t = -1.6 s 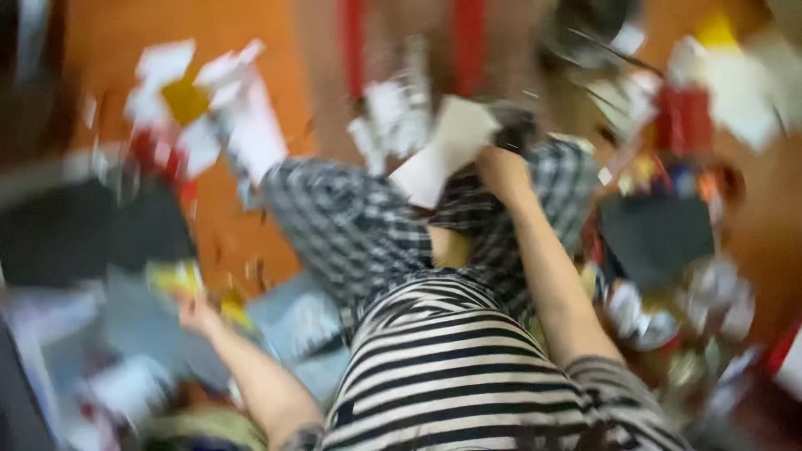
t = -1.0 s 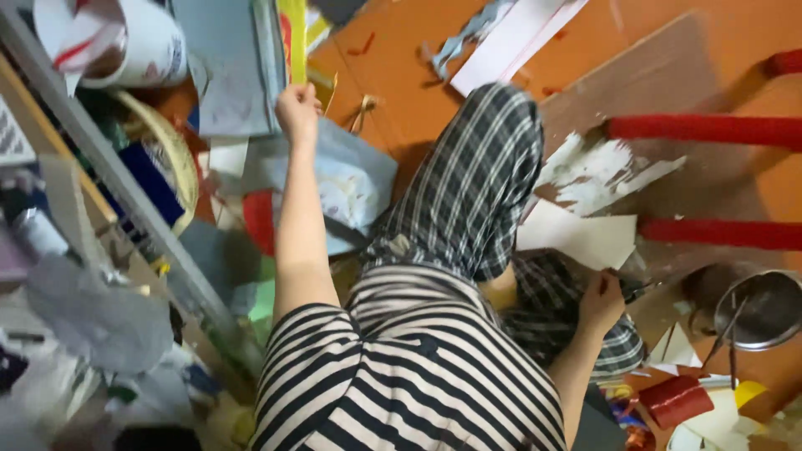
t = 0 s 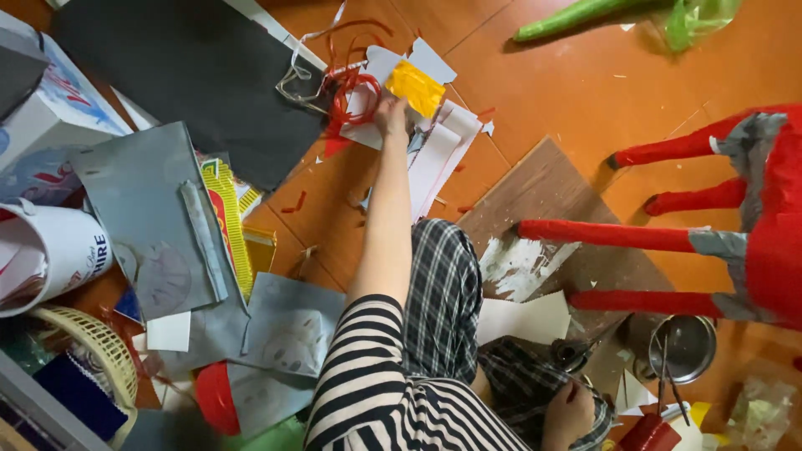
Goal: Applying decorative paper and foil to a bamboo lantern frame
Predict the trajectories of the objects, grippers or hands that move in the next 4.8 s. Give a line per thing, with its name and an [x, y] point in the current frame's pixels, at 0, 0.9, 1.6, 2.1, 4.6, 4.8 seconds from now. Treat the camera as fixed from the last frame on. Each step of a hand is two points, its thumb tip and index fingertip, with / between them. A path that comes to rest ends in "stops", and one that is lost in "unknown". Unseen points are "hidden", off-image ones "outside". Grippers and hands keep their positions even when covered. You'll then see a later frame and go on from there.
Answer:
large grey paper sheet: [150, 219] [150, 219] [121, 209] [172, 229] hidden hidden
stack of yellow patterned paper trims: [226, 219] [226, 219] [198, 188] [215, 210] hidden hidden
left hand: [404, 93]/[403, 100] [295, 184]/[296, 173] [249, 216]/[238, 216] [142, 148]/[125, 126] [447, 157]/[449, 136] [607, 284]/[629, 278]
right hand: [569, 382]/[573, 381] [566, 358]/[567, 363] [545, 353]/[550, 350] [546, 326]/[550, 326] outside outside

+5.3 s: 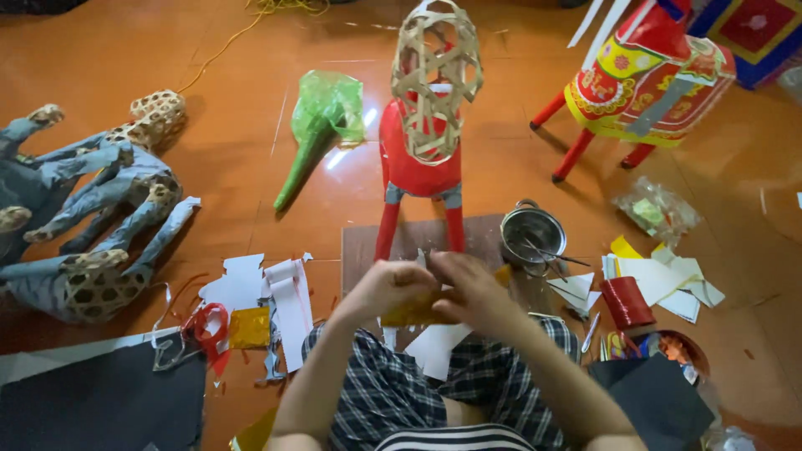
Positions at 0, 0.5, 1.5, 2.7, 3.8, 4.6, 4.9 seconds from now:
red paper horse with woven bamboo head: [424, 144] [424, 144] [424, 144] [435, 136] [389, 125] [378, 132] [359, 139]
gold foil sheet: [432, 304] [431, 223] [420, 161] [427, 164] [370, 104] [356, 112] [357, 134]
left hand: [429, 293]/[435, 283] [356, 193]/[337, 162] [356, 105]/[342, 70] [379, 121]/[358, 99] [343, 74]/[361, 69] [324, 90]/[336, 84] [316, 121]/[315, 111]
right hand: [431, 305]/[433, 258] [491, 209]/[502, 194] [486, 133]/[499, 101] [459, 142]/[479, 112] [410, 154]/[410, 94] [387, 140]/[407, 108] [373, 178]/[407, 138]

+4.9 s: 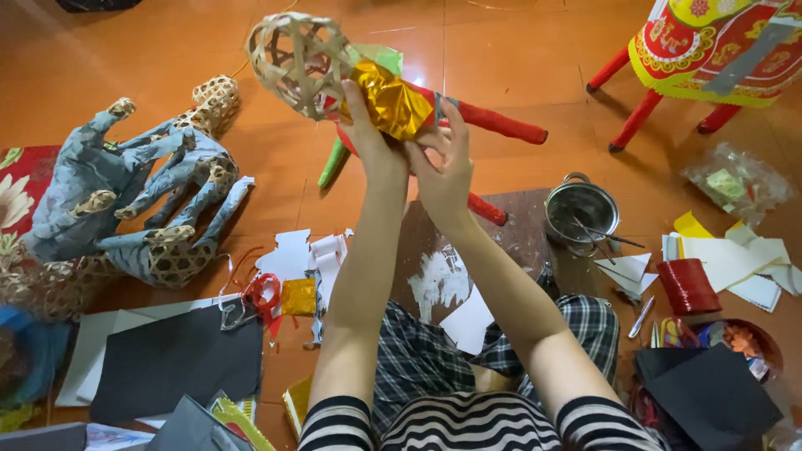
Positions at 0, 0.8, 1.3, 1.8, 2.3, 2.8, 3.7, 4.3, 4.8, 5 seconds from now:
red paper horse with woven bamboo head: [388, 106] [374, 168] [373, 176] [375, 167] [373, 164] [369, 166] [365, 164] [365, 159] [387, 117] [412, 104]
gold foil sheet: [391, 100] [399, 209] [396, 211] [395, 203] [389, 198] [376, 198] [362, 193] [366, 192] [350, 96] [391, 97]
left hand: [348, 88]/[350, 77] [357, 218]/[363, 201] [356, 225]/[367, 204] [367, 216]/[367, 195] [358, 206]/[358, 186] [347, 210]/[349, 187] [328, 203]/[341, 181] [340, 196]/[338, 179] [322, 87]/[354, 78] [366, 82]/[390, 77]
right hand: [408, 148]/[444, 103] [412, 259]/[405, 244] [403, 234]/[410, 214] [411, 223]/[421, 227] [428, 252]/[417, 251] [382, 198]/[395, 188] [383, 193]/[388, 190] [387, 203]/[385, 162] [409, 150]/[413, 95] [412, 154]/[423, 160]

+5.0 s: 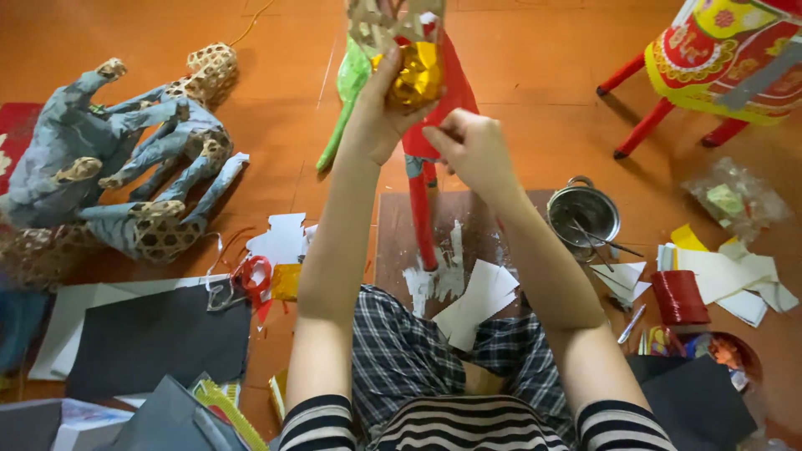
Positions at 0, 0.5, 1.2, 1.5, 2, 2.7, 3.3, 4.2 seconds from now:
red paper horse with woven bamboo head: [429, 88] [465, 90] [498, 104] [491, 100] [476, 135] [470, 170] [468, 185] [468, 185]
gold foil sheet: [414, 75] [475, 94] [506, 127] [490, 130] [478, 139] stops
white paper strip: hidden hidden hidden hidden hidden hidden [468, 322] [457, 292]
thin glue spreading stick: [593, 248] [593, 248] [593, 248] [593, 248] [593, 248] [593, 248] [589, 241] [485, 296]
left hand: [391, 57]/[413, 56] [466, 75]/[475, 69] [500, 104]/[501, 89] [438, 88]/[478, 78] [421, 111]/[454, 110] [432, 228]/[428, 203] [468, 336]/[452, 320] [443, 309]/[444, 311]
right hand: [429, 136]/[440, 144] [475, 126]/[470, 134] outside/[557, 13] [526, 20]/[532, 11] [528, 124]/[537, 82] [490, 214]/[497, 198] [591, 263]/[585, 250] [499, 322]/[500, 313]

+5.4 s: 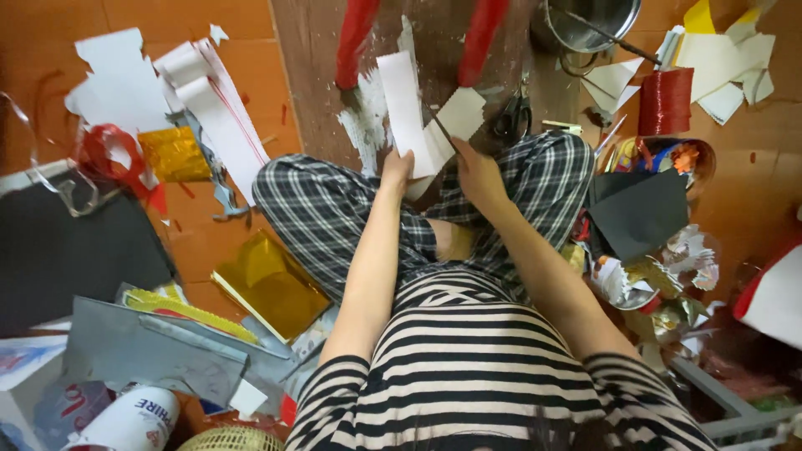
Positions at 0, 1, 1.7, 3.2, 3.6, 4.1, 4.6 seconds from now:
red paper horse with woven bamboo head: [420, 19] [420, 19] [420, 19] outside outside outside outside
white paper strip: [405, 113] [410, 73] [496, 34] outside hidden hidden hidden
thin glue spreading stick: [446, 135] [563, 82] hidden hidden hidden hidden hidden
left hand: [413, 149]/[406, 149] [420, 121]/[407, 110] [364, 33]/[415, 59] outside unknown
right hand: [462, 159]/[450, 138] [556, 101]/[565, 81] outside unknown

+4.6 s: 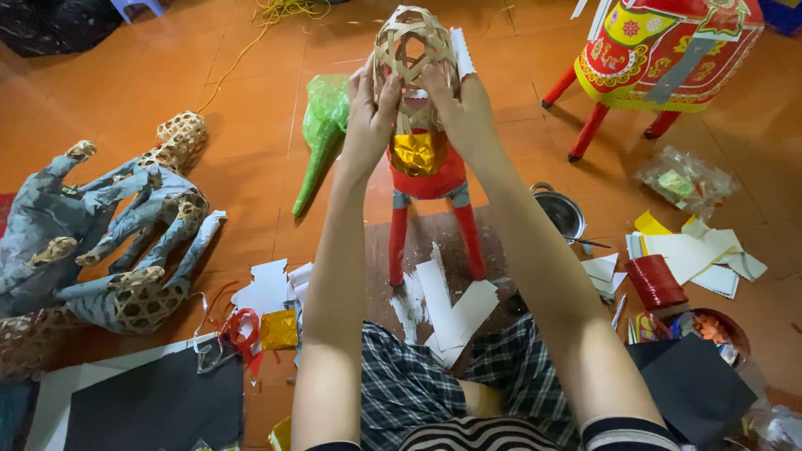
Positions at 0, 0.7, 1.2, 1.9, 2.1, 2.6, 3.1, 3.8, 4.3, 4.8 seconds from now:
red paper horse with woven bamboo head: [422, 132] [420, 139] [423, 141] [419, 199] stops
white paper strip: [432, 81] [420, 106] [422, 112] hidden hidden hidden hidden hidden hidden hidden
white paper strip: [436, 298] [436, 298] [436, 298] [436, 298] [427, 305] [424, 310] [429, 316] [423, 317] [419, 305] [427, 308]
thin glue spreading stick: hidden hidden hidden [545, 230] [549, 250] [516, 273] [487, 294] [428, 327] [440, 359] [427, 288]
left hand: [397, 80]/[382, 52] [359, 96]/[370, 61] [379, 82]/[361, 32] [423, 317]/[413, 319] [441, 341]/[410, 334] [434, 338]/[428, 341] [438, 343]/[432, 344] [436, 348]/[436, 349] [421, 330]/[421, 339] [437, 343]/[440, 341]
right hand: [429, 73]/[430, 60] [455, 52]/[475, 11] [453, 34]/[439, 38] [546, 242]/[545, 239] [555, 273]/[551, 264] [520, 301]/[526, 288] [473, 308]/[473, 307] [457, 350]/[443, 332] [467, 379]/[463, 377] [441, 310]/[439, 301]

